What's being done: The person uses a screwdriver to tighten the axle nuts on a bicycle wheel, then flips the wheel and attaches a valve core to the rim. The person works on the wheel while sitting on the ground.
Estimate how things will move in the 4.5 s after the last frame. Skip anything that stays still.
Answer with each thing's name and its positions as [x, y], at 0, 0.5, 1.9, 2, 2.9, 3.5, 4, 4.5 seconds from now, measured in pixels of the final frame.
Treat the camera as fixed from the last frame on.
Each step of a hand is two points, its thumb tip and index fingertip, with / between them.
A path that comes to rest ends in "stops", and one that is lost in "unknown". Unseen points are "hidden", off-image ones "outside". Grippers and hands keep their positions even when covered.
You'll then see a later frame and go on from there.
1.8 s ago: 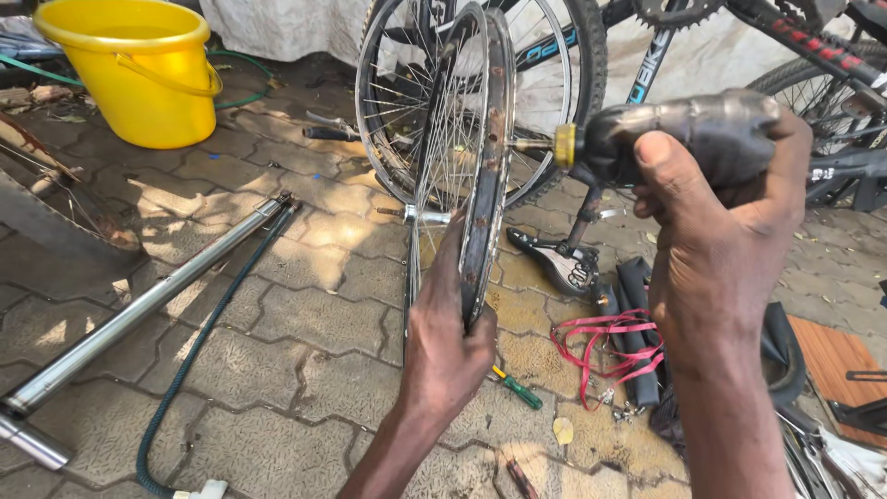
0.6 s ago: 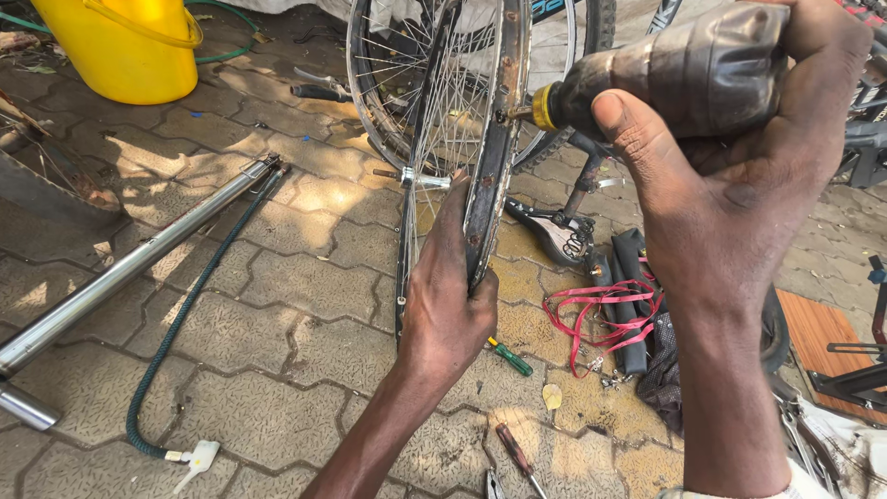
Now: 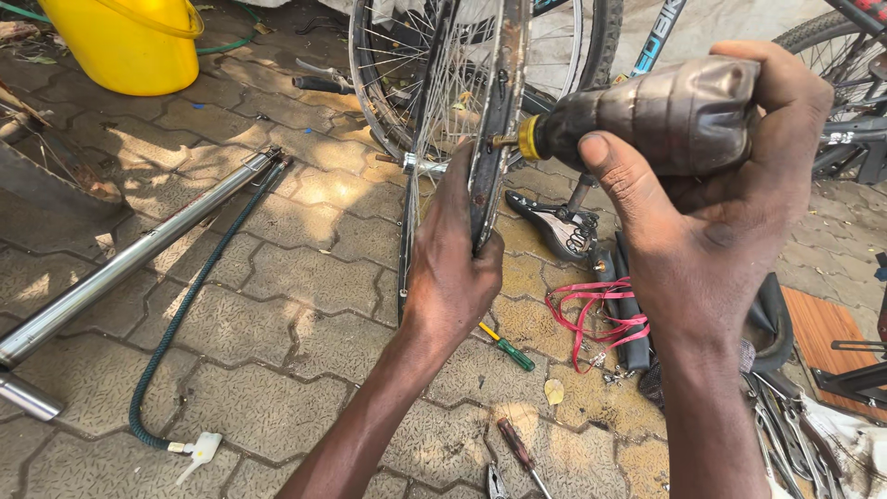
bare spoked bicycle wheel: [457, 144] [464, 147] [463, 166] stops
plastic oil bottle with yellow cap: [649, 122] [660, 122] [665, 175] [651, 189] [640, 201] [666, 140] [653, 204] [660, 214]
left hand: [482, 240]/[454, 144] [494, 235]/[461, 145] [486, 279]/[455, 181] [485, 276]/[456, 178] [470, 302]/[450, 218] [486, 282]/[446, 183] [487, 278]/[458, 180] [504, 245]/[458, 173]
right hand: [599, 169]/[721, 91] [623, 179]/[734, 104] [610, 214]/[736, 157] [607, 221]/[731, 164] [648, 200]/[685, 181] [605, 198]/[722, 149] [599, 240]/[712, 195] [621, 236]/[734, 204]

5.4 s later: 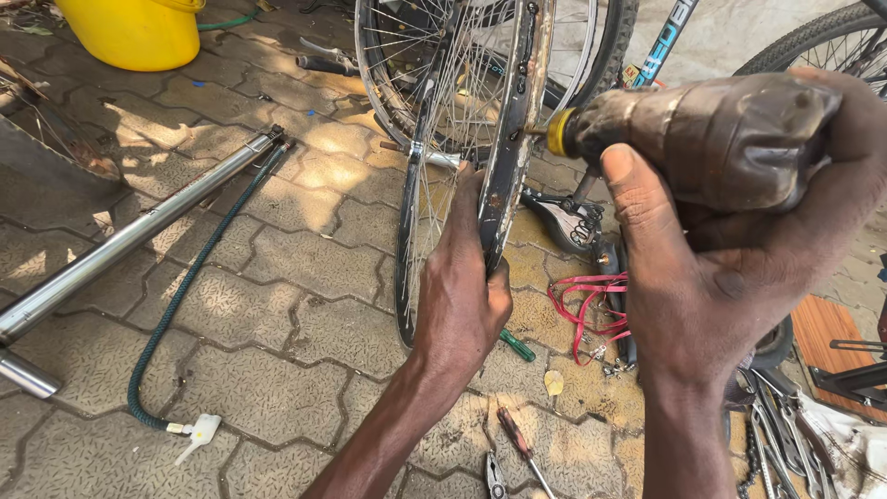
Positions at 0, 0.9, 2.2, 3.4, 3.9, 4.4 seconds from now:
bare spoked bicycle wheel: [471, 147] [486, 148] [487, 142] [486, 159] [483, 166] [487, 156]
plastic oil bottle with yellow cap: [696, 139] [690, 193] [712, 176] [689, 262] [687, 259] [704, 246]
left hand: [493, 267]/[462, 169] [514, 253]/[485, 156] [503, 274]/[480, 177] [509, 284]/[498, 192] [511, 277]/[495, 187] [520, 257]/[470, 187]
right hand: [622, 199]/[755, 147] [634, 235]/[781, 188] [638, 203]/[813, 155] [625, 279]/[786, 221] [615, 277]/[781, 236] [671, 263]/[781, 230]

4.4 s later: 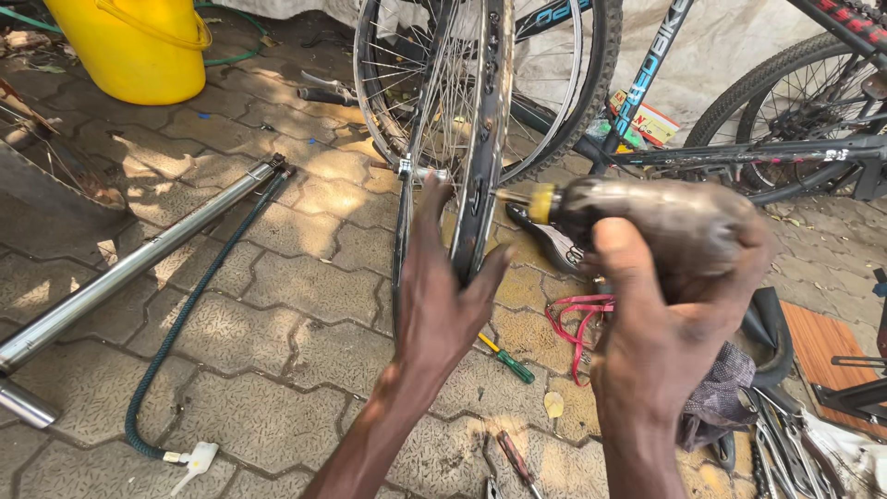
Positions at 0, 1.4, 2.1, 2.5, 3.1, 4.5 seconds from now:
bare spoked bicycle wheel: [455, 158] [451, 168] [450, 173] [456, 181] [450, 173] [450, 172]
plastic oil bottle with yellow cap: [644, 225] [645, 191] [623, 218] [627, 235] [634, 175] [625, 216]
left hand: [491, 253]/[438, 186] [476, 288]/[445, 205] [483, 274]/[449, 198] [457, 315]/[438, 239] [474, 283]/[432, 197] [488, 255]/[443, 181]
right hand: [615, 241]/[712, 206] [586, 228]/[710, 191] [576, 234]/[696, 197] [635, 236]/[643, 221] [580, 225]/[708, 184] [577, 244]/[701, 199]

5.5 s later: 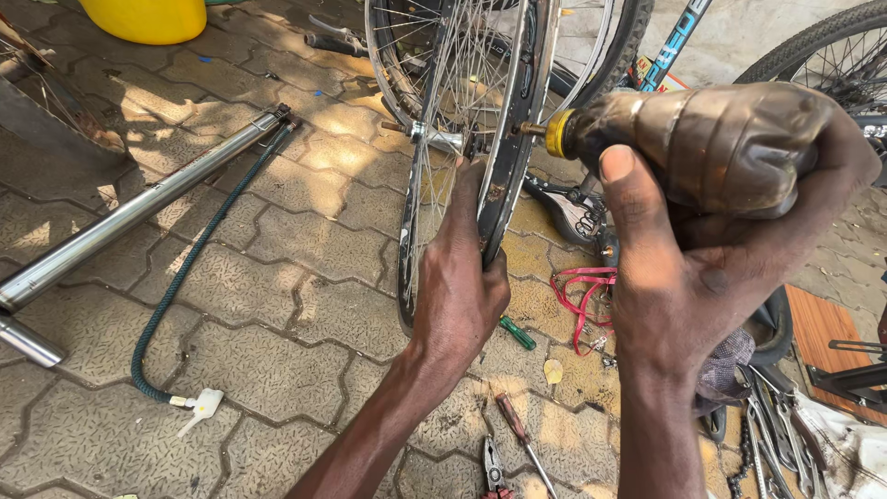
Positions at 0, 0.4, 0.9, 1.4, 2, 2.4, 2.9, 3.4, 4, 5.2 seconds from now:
plastic oil bottle with yellow cap: [690, 144] [670, 196] [665, 190] [695, 201] [688, 173] [693, 172] [653, 212] [650, 212] [707, 203] [693, 198]
left hand: [484, 257]/[466, 159] [483, 257]/[462, 156] [489, 249]/[465, 151] [469, 276]/[454, 197] [488, 260]/[473, 171] [489, 259]/[475, 167] [497, 237]/[480, 161] [500, 231]/[479, 161] [479, 242]/[458, 185] [510, 227]/[503, 198]
right hand: [627, 187]/[785, 142] [614, 224]/[754, 180] [603, 217]/[742, 179] [634, 220]/[775, 188] [624, 217]/[766, 175] [615, 213]/[753, 175] [596, 234]/[717, 201] [594, 235]/[716, 204] [669, 223]/[755, 196] [623, 224]/[774, 184]

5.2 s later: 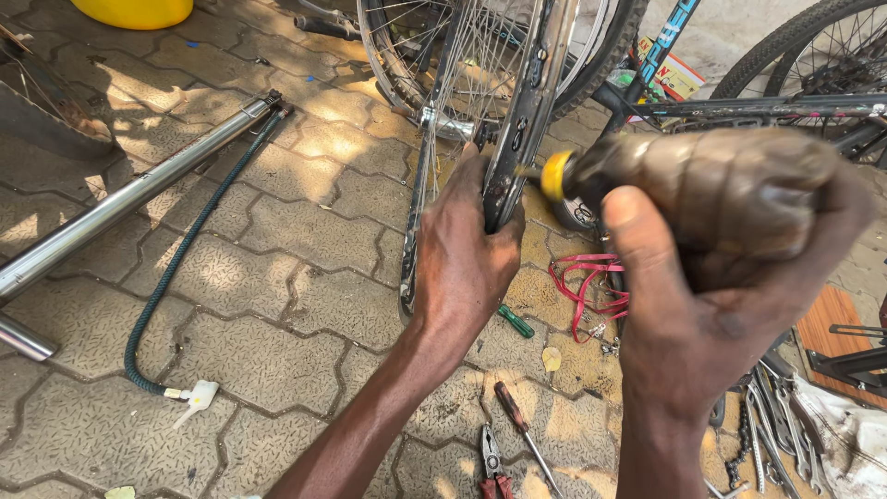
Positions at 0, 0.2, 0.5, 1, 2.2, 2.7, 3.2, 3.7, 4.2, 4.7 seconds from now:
plastic oil bottle with yellow cap: [696, 187] [671, 200] [683, 194] [705, 193] [735, 144] [697, 164] [696, 177] [703, 150] [708, 133] [669, 178]
left hand: [505, 218]/[498, 188] [513, 210]/[497, 165] [525, 197]/[498, 157] [475, 247]/[474, 174] [505, 205]/[494, 149] [523, 180]/[504, 134] [474, 221]/[454, 150] [482, 234]/[477, 149] [486, 242]/[479, 153] [492, 234]/[478, 137]
right hand: [622, 215]/[783, 171] [605, 225]/[750, 193] [625, 218]/[766, 181] [647, 209]/[794, 171] [651, 197]/[848, 133] [631, 206]/[798, 145] [636, 202]/[753, 162] [623, 196]/[757, 141] [624, 190]/[757, 133] [614, 221]/[737, 169]

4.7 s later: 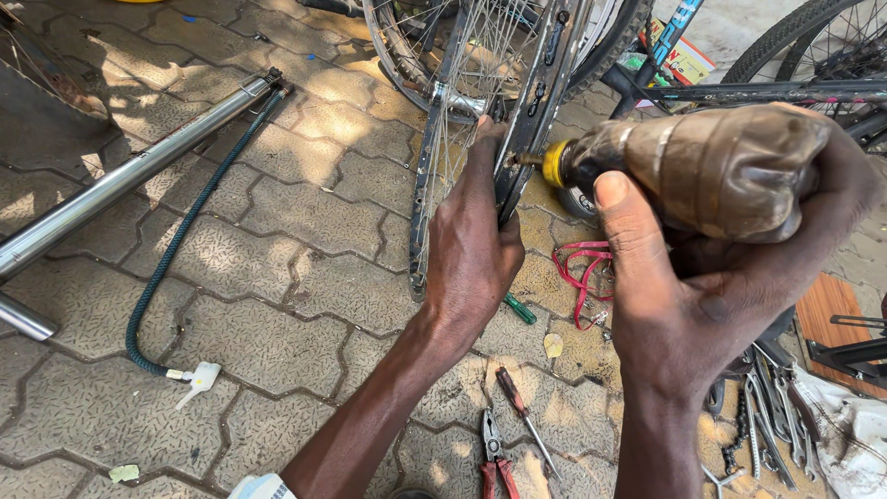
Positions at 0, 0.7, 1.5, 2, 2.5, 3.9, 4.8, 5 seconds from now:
bare spoked bicycle wheel: [493, 103] [484, 103] [485, 101] [483, 103] [483, 100] [468, 89] [471, 85] [463, 81]
plastic oil bottle with yellow cap: [693, 169] [702, 171] [732, 128] [732, 134] [683, 168] [698, 81] [664, 134] [663, 150]
left hand: [499, 224]/[488, 122] [492, 201]/[463, 126] [500, 205]/[492, 141] [506, 199]/[493, 143] [520, 182]/[501, 129] [487, 208]/[453, 118] [500, 182]/[479, 109] [502, 181]/[459, 93]
right hand: [631, 214]/[768, 161] [655, 195]/[779, 153] [650, 178]/[841, 111] [643, 180]/[825, 114] [618, 203]/[800, 149] [611, 144]/[827, 69] [601, 179]/[775, 126] [596, 190]/[748, 139]

